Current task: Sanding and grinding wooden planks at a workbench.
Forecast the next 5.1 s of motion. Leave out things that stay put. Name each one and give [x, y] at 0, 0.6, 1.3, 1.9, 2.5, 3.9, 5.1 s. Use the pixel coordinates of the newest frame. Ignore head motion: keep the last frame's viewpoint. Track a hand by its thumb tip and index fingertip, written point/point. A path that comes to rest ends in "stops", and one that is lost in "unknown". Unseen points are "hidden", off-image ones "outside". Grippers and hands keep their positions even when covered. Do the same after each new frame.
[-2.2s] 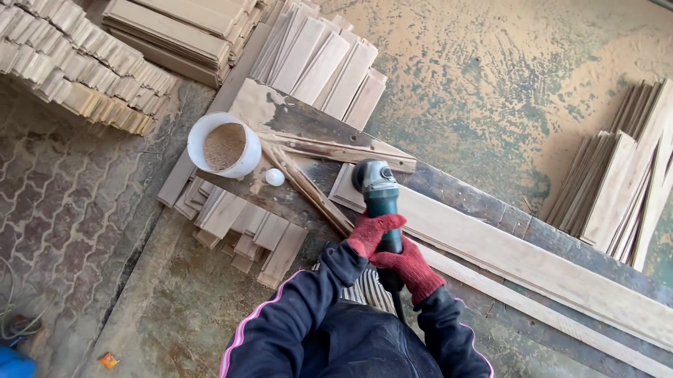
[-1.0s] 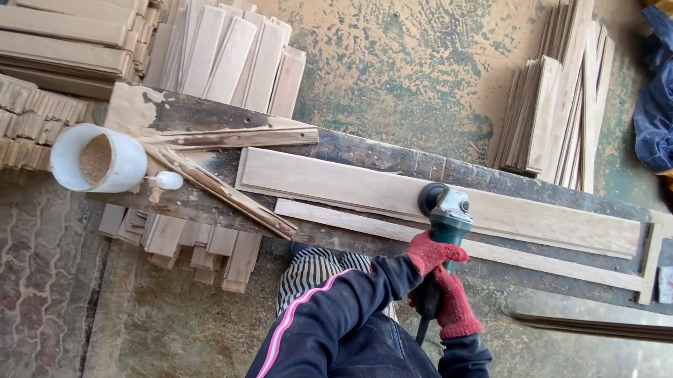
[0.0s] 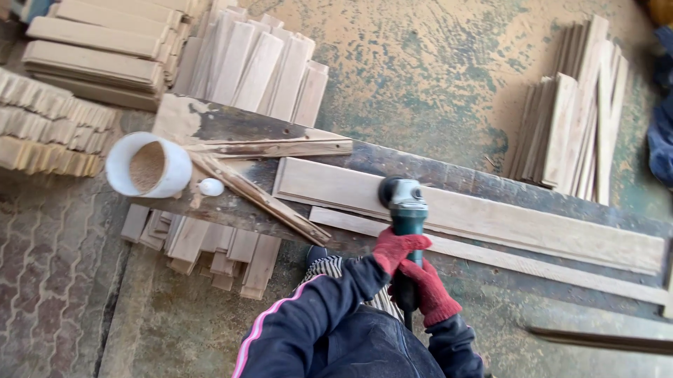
teal angle grinder: [407, 225] [397, 225] [393, 220] [506, 231] [441, 220] [516, 231] [391, 223]
left hand: [423, 242]/[414, 232] [413, 246]/[406, 237] [411, 236]/[403, 230] [529, 250]/[511, 244] [462, 227]/[454, 224] [535, 246]/[520, 236] [413, 225]/[398, 221]
right hand: [402, 265]/[399, 261] [398, 267]/[390, 264] [397, 258]/[390, 258] [500, 265]/[482, 267] [446, 259]/[439, 259] [505, 270]/[492, 267] [394, 267]/[396, 263]

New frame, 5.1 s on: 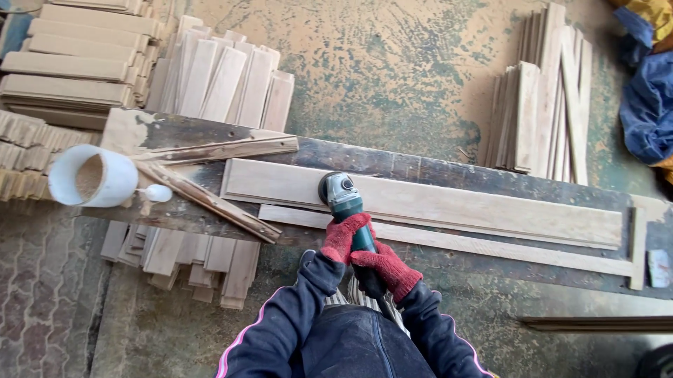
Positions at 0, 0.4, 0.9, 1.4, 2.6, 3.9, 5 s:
teal angle grinder: [350, 215] [464, 234] [378, 220] [343, 221] [425, 241] [362, 229] [356, 214]
left hand: [373, 215]/[362, 214] [484, 248]/[470, 236] [395, 226]/[390, 222] [359, 225]/[354, 223] [443, 252]/[433, 242] [375, 240]/[370, 234] [370, 224]/[367, 218]
right hand: [351, 258]/[357, 255] [453, 271]/[454, 274] [384, 260]/[382, 259] [352, 261]/[353, 259] [428, 283]/[422, 283] [369, 265]/[364, 267] [355, 255]/[355, 250]

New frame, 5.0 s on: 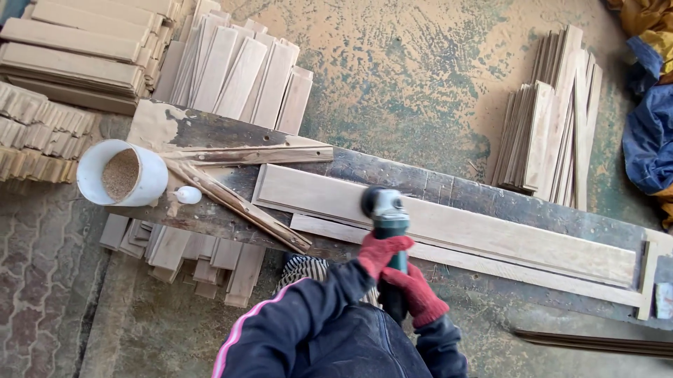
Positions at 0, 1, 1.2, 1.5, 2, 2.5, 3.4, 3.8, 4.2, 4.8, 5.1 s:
teal angle grinder: [390, 231] [417, 236] [359, 232] [342, 229] [493, 254] [513, 243] [511, 251] [517, 260] [426, 249] [427, 251] [480, 274]
left hand: [408, 244]/[401, 236] [433, 250]/[423, 242] [378, 243]/[372, 236] [368, 232]/[355, 229] [516, 270]/[498, 258] [541, 259]/[520, 246] [545, 267]/[522, 257] [548, 279]/[523, 268] [446, 268]/[431, 257] [448, 269]/[436, 255] [503, 288]/[493, 276]
right hand: [388, 273]/[384, 266] [412, 275]/[406, 275] [361, 274]/[359, 268] [339, 269]/[348, 265] [489, 290]/[476, 289] [509, 283]/[496, 280] [514, 295]/[501, 289] [514, 299]/[499, 297] [426, 293]/[418, 290] [423, 292]/[412, 286] [478, 301]/[470, 294]

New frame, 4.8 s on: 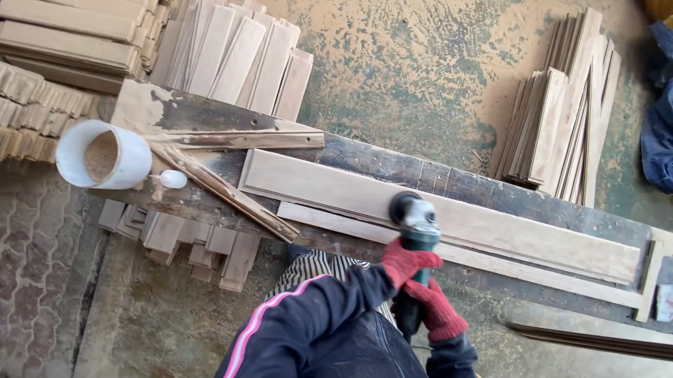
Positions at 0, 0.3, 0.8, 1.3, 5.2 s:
teal angle grinder: [417, 244] [475, 269] [392, 231] [473, 245] hidden
long wide wooden plank: [435, 217] [435, 217] [435, 217] [455, 208] [423, 216]
left hand: [435, 263]/[426, 248] [495, 285]/[486, 272] [302, 194]/[295, 185] [378, 203]/[378, 164] [482, 240]/[471, 206]
right hand: [412, 286]/[403, 279] [473, 296]/[466, 289] [381, 268]/[386, 253] [449, 267]/[453, 259] unknown

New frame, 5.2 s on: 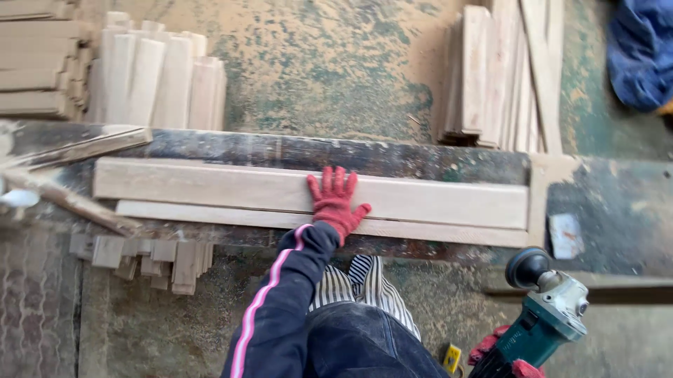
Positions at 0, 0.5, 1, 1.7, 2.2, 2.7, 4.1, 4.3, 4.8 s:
teal angle grinder: hidden hidden [219, 242] [268, 221] [263, 220] [201, 206] [145, 207] [185, 211] [182, 211]
long wide wooden plank: [312, 193] [341, 188] [312, 196] stops
left hand: [370, 208]/[353, 174] [174, 199]/[152, 193] [142, 213]/[142, 193] [255, 253]/[274, 236] [257, 251]/[272, 234] [206, 232]/[218, 219] [159, 228]/[167, 220] [190, 238]/[201, 229] [188, 236]/[199, 227]

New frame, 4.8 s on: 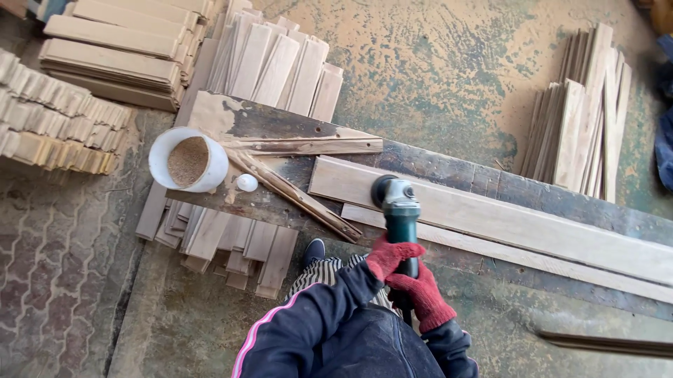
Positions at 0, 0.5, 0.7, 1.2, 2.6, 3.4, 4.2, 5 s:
teal angle grinder: [401, 223] [420, 234] [417, 233] [362, 214] [355, 219] [408, 217] [425, 220] [419, 217]
left hand: [418, 251]/[411, 241] [433, 260]/[425, 250] [431, 259]/[421, 249] [381, 233]/[378, 229] [372, 228]/[369, 223] [423, 230]/[418, 220] [442, 234]/[435, 225] [438, 230]/[432, 223]
right hand: [394, 280]/[398, 268] [405, 285]/[407, 276] [402, 284]/[405, 277] [365, 269]/[369, 257] [362, 266]/[365, 253] [399, 259]/[398, 255] [417, 262]/[416, 259] [415, 265]/[417, 252]

